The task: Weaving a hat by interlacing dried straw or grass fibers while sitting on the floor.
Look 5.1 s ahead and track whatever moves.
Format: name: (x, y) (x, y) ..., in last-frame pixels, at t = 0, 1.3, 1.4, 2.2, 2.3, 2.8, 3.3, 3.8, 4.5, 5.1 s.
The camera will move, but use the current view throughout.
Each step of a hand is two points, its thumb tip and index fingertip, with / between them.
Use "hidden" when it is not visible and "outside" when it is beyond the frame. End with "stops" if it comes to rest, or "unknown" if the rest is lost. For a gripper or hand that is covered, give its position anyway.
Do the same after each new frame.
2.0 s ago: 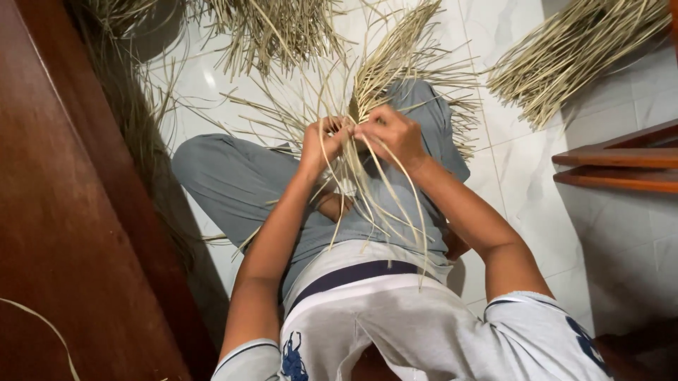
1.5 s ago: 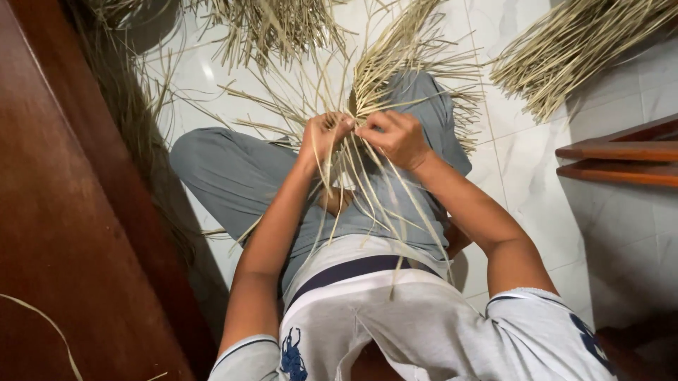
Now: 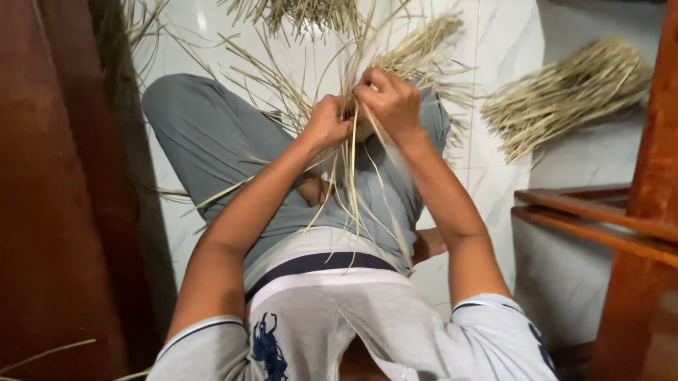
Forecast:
partly woven straw hat: (358, 119) (365, 106) (364, 108) (353, 119) (344, 123) (360, 108) stops
left hand: (356, 122)/(345, 125) (370, 106)/(360, 109) (371, 104)/(358, 105) (326, 68)/(323, 47) (336, 115)/(334, 103) (346, 112)/(343, 116) (348, 113)/(342, 119) (343, 114)/(341, 119) (350, 115)/(344, 121) (351, 113)/(345, 121)
right hand: (361, 81)/(361, 92) (370, 136)/(370, 139) (368, 131)/(366, 127) (328, 186)/(334, 189) (334, 177)/(333, 179) (374, 111)/(365, 132) (374, 115)/(368, 125) (374, 120)/(370, 123) (367, 124)/(371, 121) (358, 131)/(364, 137)

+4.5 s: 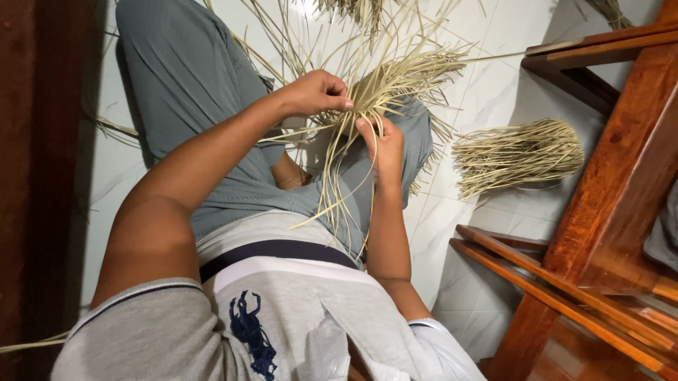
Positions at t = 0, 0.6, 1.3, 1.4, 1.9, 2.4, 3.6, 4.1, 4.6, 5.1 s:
left hand: (349, 107)/(340, 110) (350, 106)/(341, 111) (346, 106)/(340, 109) (348, 108)/(340, 111) (350, 110)/(340, 113) (347, 108)/(339, 111) (356, 80)/(356, 103) (367, 104)/(351, 104) (360, 109)/(357, 97) (365, 95)/(352, 97)
right hand: (362, 123)/(364, 121) (353, 126)/(355, 134) (373, 122)/(365, 126) (374, 122)/(369, 125) (368, 117)/(363, 122) (378, 117)/(366, 122) (335, 135)/(334, 142) (369, 216)/(365, 199) (371, 97)/(371, 101) (372, 88)/(365, 106)

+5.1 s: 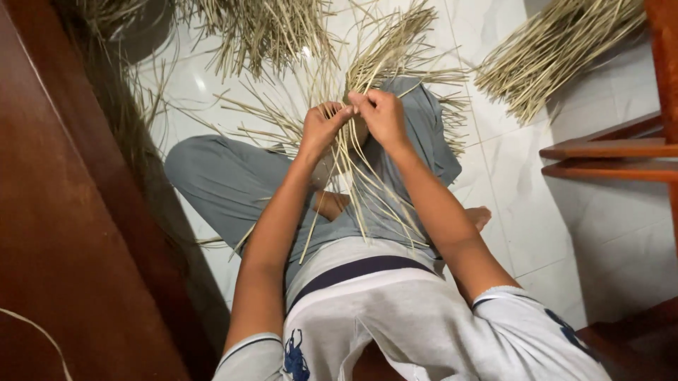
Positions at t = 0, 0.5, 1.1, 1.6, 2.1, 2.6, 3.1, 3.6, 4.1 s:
partly woven straw hat: (354, 121) (351, 120) (348, 120) (342, 121) (343, 126) (345, 132) (338, 135) stops
left hand: (349, 108)/(344, 115) (343, 103)/(343, 117) (321, 139)/(316, 138) (333, 116)/(326, 116) (322, 143)/(319, 142) (331, 148)/(329, 145) (321, 139)/(321, 134) (318, 134)/(317, 132) (312, 131)/(315, 130)
right hand: (354, 97)/(360, 112) (350, 86)/(351, 96) (373, 101)/(372, 117) (333, 133)/(332, 141) (345, 135)/(340, 144) (341, 145)/(339, 152) (348, 136)/(337, 119) (334, 131)/(322, 120) (321, 125)/(326, 120)

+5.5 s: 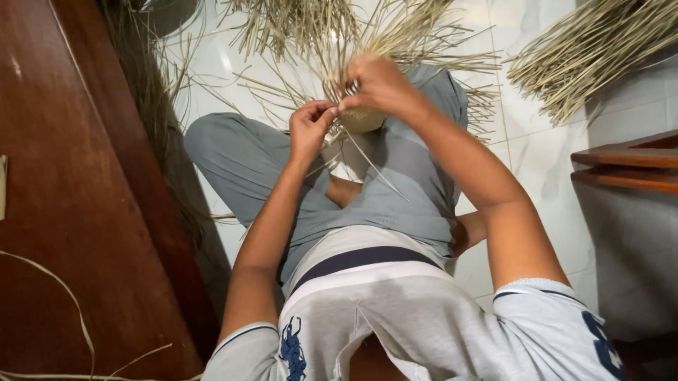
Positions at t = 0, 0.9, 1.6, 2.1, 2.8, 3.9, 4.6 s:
left hand: (334, 112)/(334, 109) (343, 112)/(341, 121) (344, 117)/(344, 114) (348, 113)/(349, 115) (350, 109)/(349, 117) (355, 121)/(359, 109) (360, 119)/(360, 121)
right hand: (339, 113)/(345, 87) (325, 91)/(327, 89) (345, 113)/(346, 112) (356, 113)/(352, 114) (354, 117)/(360, 119) (355, 92)/(357, 96) (354, 93)/(361, 90)

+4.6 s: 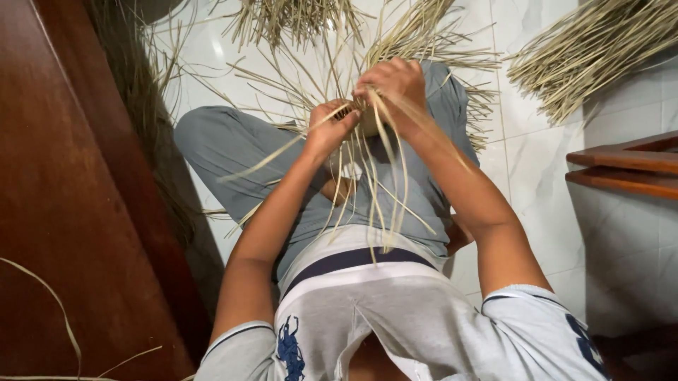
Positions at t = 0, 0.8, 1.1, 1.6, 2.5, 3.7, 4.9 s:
left hand: (357, 115)/(357, 117) (354, 115)/(356, 117) (354, 118)/(355, 114) (361, 117)/(360, 122) (359, 110)/(358, 113) (364, 111)/(363, 113) (341, 116)/(336, 100)
right hand: (352, 88)/(359, 85) (356, 104)/(358, 104) (356, 99)/(365, 99) (359, 96)/(360, 99) (370, 99)/(365, 108) (355, 89)/(366, 94) (334, 195)/(346, 190)

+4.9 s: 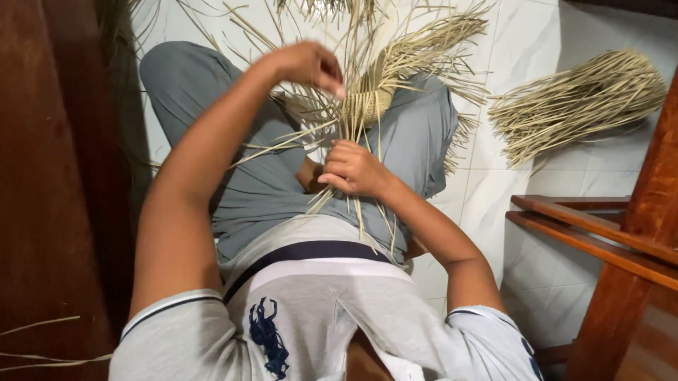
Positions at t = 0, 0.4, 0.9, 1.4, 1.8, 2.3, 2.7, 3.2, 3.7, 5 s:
partly woven straw hat: (362, 104) (360, 102) (360, 102) (359, 102) (358, 102) (358, 102) (359, 100) (366, 97) (373, 95) (389, 101)
left hand: (344, 100)/(337, 83) (367, 85)/(358, 86) (369, 65)/(356, 86) (373, 68)/(356, 87) (373, 69)/(359, 86) (374, 69)/(360, 86) (372, 70)/(359, 87) (379, 86)/(370, 90) (378, 97)/(373, 84) (386, 91)/(378, 74)
right hand: (320, 177)/(332, 175) (381, 100)/(394, 96) (374, 96)/(385, 91) (372, 97)/(385, 94) (368, 101)/(381, 95) (360, 100)/(375, 94) (355, 101)/(375, 94) (331, 147)/(331, 144) (399, 103)/(401, 94) (310, 120)/(312, 116)

